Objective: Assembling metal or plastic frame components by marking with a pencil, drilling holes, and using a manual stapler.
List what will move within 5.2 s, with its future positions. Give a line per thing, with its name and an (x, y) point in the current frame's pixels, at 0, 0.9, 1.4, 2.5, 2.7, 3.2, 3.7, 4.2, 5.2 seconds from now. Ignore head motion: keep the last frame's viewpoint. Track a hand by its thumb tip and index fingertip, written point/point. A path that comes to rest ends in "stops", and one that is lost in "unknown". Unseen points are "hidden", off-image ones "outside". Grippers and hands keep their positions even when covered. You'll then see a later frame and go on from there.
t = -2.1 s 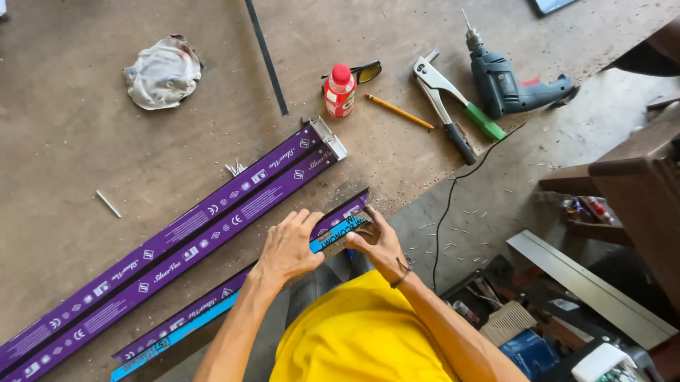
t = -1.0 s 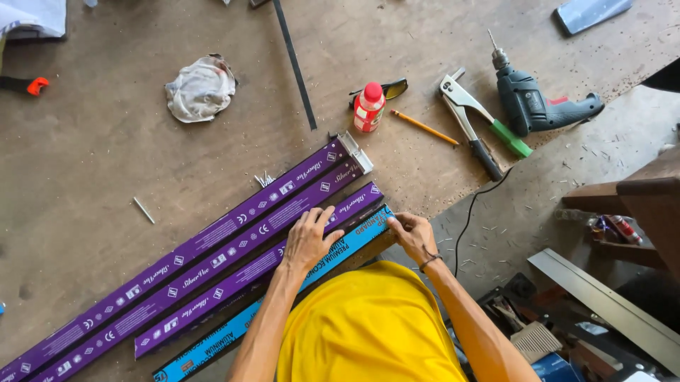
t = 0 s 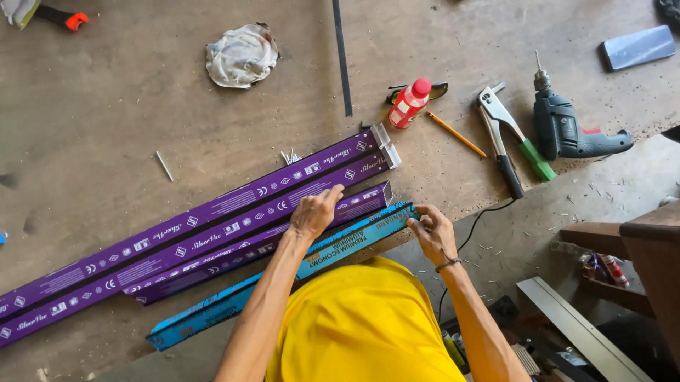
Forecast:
short purple aluminum profile: (260, 245) (276, 249) (273, 244) (336, 221) (327, 222) (323, 224) (343, 218) (343, 216) (326, 223)
blue aluminum profile: (285, 275) (294, 282) (288, 267) (332, 248) (330, 247) (330, 247) (342, 243) (338, 244) (333, 247)
left hand: (341, 198)/(344, 192) (245, 321)/(249, 284) (207, 315)/(148, 296) (243, 292)/(206, 280) (245, 294)/(205, 277) (245, 292)/(205, 276) (248, 293)/(209, 280) (244, 295)/(205, 281) (242, 291)/(207, 281)
right hand: (411, 222)/(413, 210) (416, 227)/(418, 223) (392, 222)/(407, 186) (451, 208)/(460, 189) (445, 206)/(455, 182) (445, 206)/(457, 184) (451, 204)/(461, 180) (449, 202)/(469, 174) (451, 203)/(465, 180)

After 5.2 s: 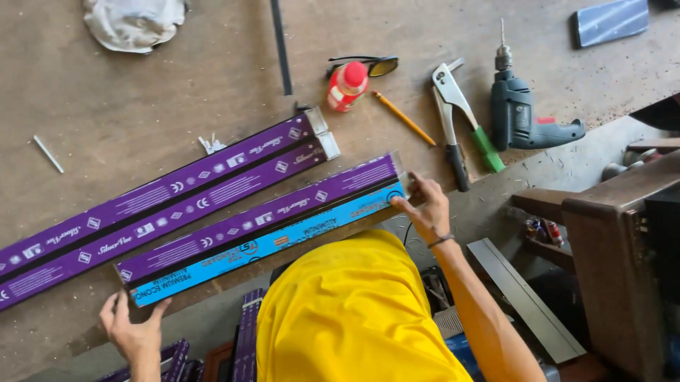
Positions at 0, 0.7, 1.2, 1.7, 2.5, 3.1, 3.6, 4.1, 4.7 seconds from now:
short purple aluminum profile: (260, 219) (263, 218) (275, 216) (262, 216) (253, 221) (274, 215) (273, 221) (266, 218) (261, 215)
blue aluminum profile: (270, 243) (274, 242) (290, 239) (276, 240) (263, 246) (285, 240) (286, 245) (278, 242) (269, 238)
teal electric drill: (517, 114) (517, 114) (517, 114) (517, 114) (517, 114) (517, 114) (516, 112) (579, 134) (446, 222)
left hand: (166, 298)/(124, 289) (176, 298)/(137, 290) (173, 299)/(129, 289) (158, 302)/(113, 293) (171, 296)/(125, 286) (378, 226)/(352, 173) (381, 217)/(364, 161) (381, 221)/(368, 165) (389, 175)/(372, 162)
right hand: (393, 200)/(410, 173) (395, 199)/(408, 172) (403, 196)/(414, 170) (400, 195)/(409, 169) (393, 198)/(406, 171) (471, 156)/(486, 131) (496, 163)/(519, 95) (544, 199)/(611, 116) (439, 263)/(454, 206)

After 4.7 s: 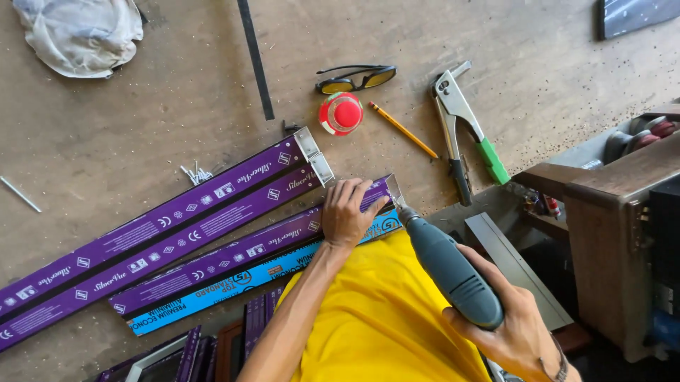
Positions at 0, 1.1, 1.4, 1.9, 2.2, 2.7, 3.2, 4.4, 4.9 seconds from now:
blue aluminum profile: (266, 273) (260, 270) (260, 270) (257, 272) (257, 271) (254, 268) (252, 265) (261, 262) (259, 264)
teal electric drill: (450, 267) (433, 257) (430, 255) (425, 252) (426, 250) (421, 248) (423, 253) (427, 255) (429, 255)
left hand: (389, 199)/(370, 182) (382, 194)/(367, 182) (381, 194)/(368, 182) (380, 194)/(367, 182) (381, 197)/(367, 182) (365, 195)/(363, 182) stops
right hand: (443, 316)/(459, 246) (425, 308)/(436, 232) (424, 307)/(432, 232) (427, 291)/(430, 224) (429, 288)/(427, 220) (426, 284)/(418, 213) (435, 294)/(421, 215) (434, 293)/(405, 230) (446, 288)/(401, 232)

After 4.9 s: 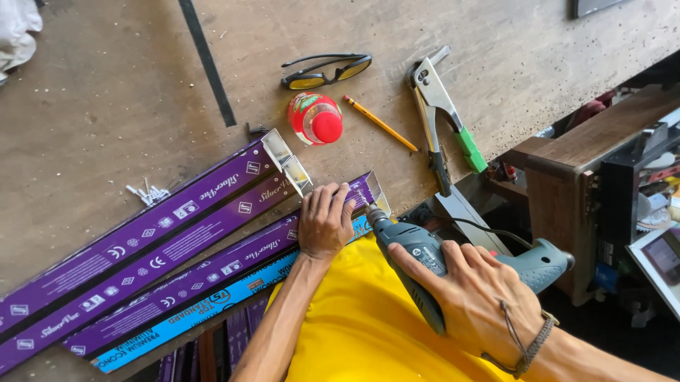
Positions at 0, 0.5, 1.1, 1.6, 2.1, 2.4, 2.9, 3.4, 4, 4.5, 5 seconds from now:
teal electric drill: (423, 266) (420, 261) (436, 276) (431, 273) (429, 273) (424, 269) (423, 265) (425, 270) (419, 266) stops
left hand: (352, 199)/(346, 184) (354, 202)/(347, 186) (372, 210)/(346, 185) (370, 209)/(345, 184) (369, 208)/(346, 185) (367, 209)/(347, 184) (361, 205)/(346, 184) (363, 204)/(346, 184) (348, 200)/(345, 183) stops
right hand: (441, 297)/(392, 244) (433, 290)/(385, 249) (446, 320)/(433, 247) (442, 314)/(428, 243) (440, 312)/(427, 242) (419, 305)/(414, 233) (441, 307)/(414, 233) (446, 315)/(419, 239) (440, 315)/(409, 233) (440, 301)/(410, 229) (448, 308)/(408, 232)

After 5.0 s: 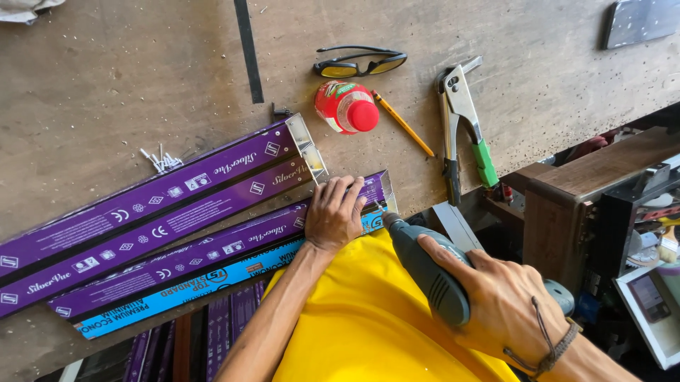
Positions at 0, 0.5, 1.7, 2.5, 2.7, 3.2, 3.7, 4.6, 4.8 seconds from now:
blue aluminum profile: (238, 272) (240, 272) (253, 272) (247, 271) stops
teal electric drill: (430, 267) (434, 272) (443, 287) (438, 284) stops
left hand: (364, 195)/(362, 178) (365, 195)/(363, 179) (389, 220)/(371, 175) (386, 217)/(370, 175) stops
right hand: (451, 314)/(421, 235) (443, 313)/(414, 249) (442, 331)/(447, 259) (441, 326)/(440, 256) (442, 330)/(442, 255) (439, 325)/(439, 254) (435, 315)/(429, 244) (440, 322)/(433, 247) (439, 325)/(433, 248)

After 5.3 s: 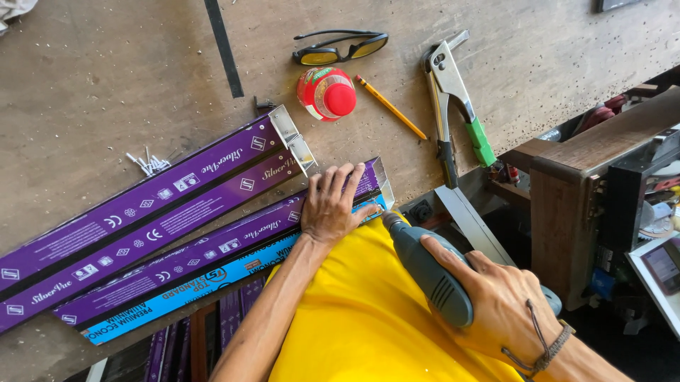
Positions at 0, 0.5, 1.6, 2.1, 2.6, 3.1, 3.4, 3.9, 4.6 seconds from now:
teal electric drill: (431, 267) (433, 268) (458, 285) (446, 283) (442, 283) (436, 285) (435, 285) (433, 285) (429, 281)
left hand: (378, 207)/(361, 164) (381, 206)/(362, 164) (383, 208)/(361, 165) (385, 223)/(366, 163) (385, 219)/(366, 162) stops
right hand: (443, 305)/(426, 232) (449, 308)/(417, 245) (478, 335)/(451, 258) (447, 321)/(447, 252) (450, 325)/(442, 257) (455, 342)/(438, 260) (454, 344)/(438, 259) (448, 340)/(435, 262) (428, 322)/(430, 253)

